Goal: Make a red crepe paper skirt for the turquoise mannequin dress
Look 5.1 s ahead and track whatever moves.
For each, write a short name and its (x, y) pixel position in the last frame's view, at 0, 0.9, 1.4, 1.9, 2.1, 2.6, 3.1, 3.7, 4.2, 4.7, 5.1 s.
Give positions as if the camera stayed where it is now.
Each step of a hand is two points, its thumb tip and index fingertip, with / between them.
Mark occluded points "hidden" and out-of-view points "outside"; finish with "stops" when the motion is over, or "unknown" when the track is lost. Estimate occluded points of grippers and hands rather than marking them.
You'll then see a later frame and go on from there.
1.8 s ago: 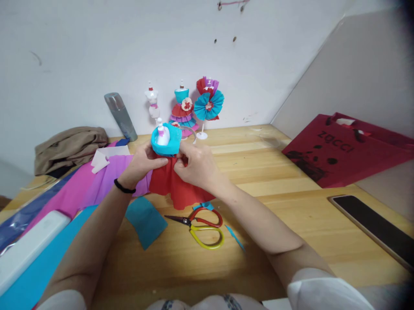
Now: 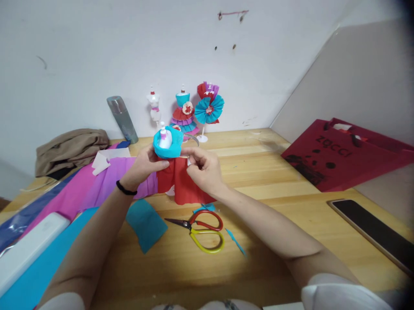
scissors with red and yellow handles: (196, 227) (196, 227) (196, 227) (196, 227) (194, 229) (209, 235) (215, 189) (210, 180) (209, 180) stops
right hand: (189, 167)/(174, 154) (199, 162)/(183, 144) (208, 151)/(197, 145) (194, 223)/(196, 219) (201, 234)/(191, 224) (219, 241)/(201, 231) (219, 200)/(201, 192) (210, 184)/(199, 183) (212, 182)/(197, 182) stops

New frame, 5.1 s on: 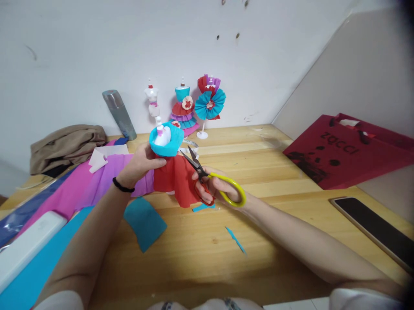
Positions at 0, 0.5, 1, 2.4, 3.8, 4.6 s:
red crepe paper skirt: (179, 178) (177, 177) (176, 178) (178, 177) (185, 180) (186, 184)
scissors with red and yellow handles: (207, 178) (205, 180) (206, 183) (212, 181) (211, 232) (211, 232)
thin roll of white tape: (189, 146) (190, 146) (189, 147) (188, 148) (206, 146) (230, 168)
right hand: (213, 179)/(194, 180) (211, 176)/(193, 182) (208, 177)/(194, 187) (222, 178)/(201, 185) (215, 155)/(205, 154) (183, 161)/(184, 152)

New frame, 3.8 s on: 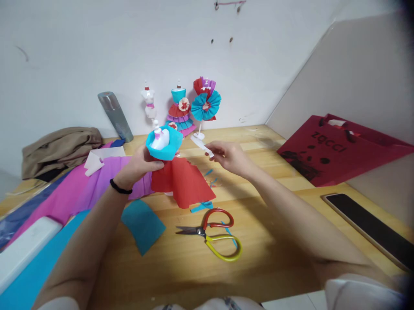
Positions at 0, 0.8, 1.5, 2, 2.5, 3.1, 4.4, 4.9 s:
red crepe paper skirt: (183, 181) (184, 185) (184, 191) (181, 192) (182, 188) (182, 191) (178, 190) (166, 184)
thin roll of white tape: (202, 146) (225, 168) stops
right hand: (212, 156)/(202, 155) (181, 162)/(181, 153) (180, 169)/(175, 170) (176, 168)/(166, 167) (177, 161)/(184, 164) (172, 168)/(169, 165) (173, 167)/(175, 173) (171, 173)/(170, 180)

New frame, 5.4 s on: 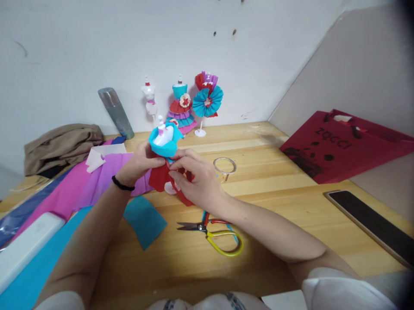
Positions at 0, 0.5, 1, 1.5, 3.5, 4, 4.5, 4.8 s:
small mannequin with turquoise paper bodice: (165, 143) (164, 140) (165, 140) (164, 141) hidden hidden hidden (161, 150)
red crepe paper skirt: (167, 180) (178, 188) (184, 185) (184, 182) (187, 186) stops
right hand: (172, 169)/(171, 177) (175, 162)/(178, 170) (176, 155)/(180, 159) (175, 151)/(179, 155) (168, 165)/(182, 157) (173, 167)/(181, 159) (178, 145)/(190, 158) (178, 169)/(188, 167)

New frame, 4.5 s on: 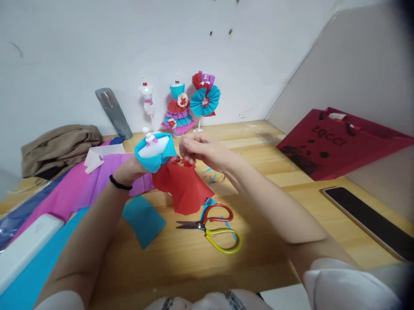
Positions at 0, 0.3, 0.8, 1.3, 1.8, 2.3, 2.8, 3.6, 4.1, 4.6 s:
right hand: (175, 144)/(187, 157) (176, 168)/(186, 166) (177, 163)/(178, 168) (175, 162)/(173, 166) (175, 159)/(175, 161) (175, 158)/(180, 157) (175, 157)/(184, 154) (180, 156)/(190, 157) (180, 159)/(180, 160) (178, 167)/(174, 167)

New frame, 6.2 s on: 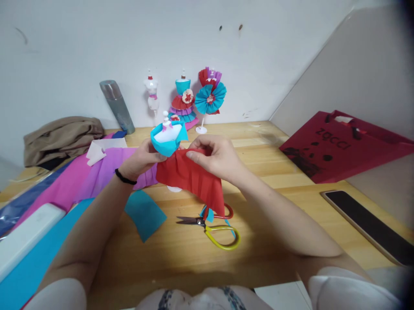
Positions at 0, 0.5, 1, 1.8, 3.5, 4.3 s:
small mannequin with turquoise paper bodice: (168, 139) (169, 139) (170, 139) (171, 139) (157, 126) (148, 127)
red crepe paper skirt: (191, 177) (191, 176) (191, 174) (189, 173) (174, 160) (167, 154)
scissors with red and yellow handles: (208, 224) (208, 224) (208, 224) (208, 224) (209, 220) (211, 181)
left hand: (169, 158)/(175, 143) (169, 157)/(172, 143) (170, 156)/(175, 141) (171, 155)/(177, 138) (158, 134)/(160, 136) (148, 134)/(155, 132)
right hand: (188, 153)/(192, 156) (183, 152)/(186, 154) (184, 150)/(191, 152) (182, 149)/(194, 150) (223, 224)/(204, 217) (210, 180)/(200, 186)

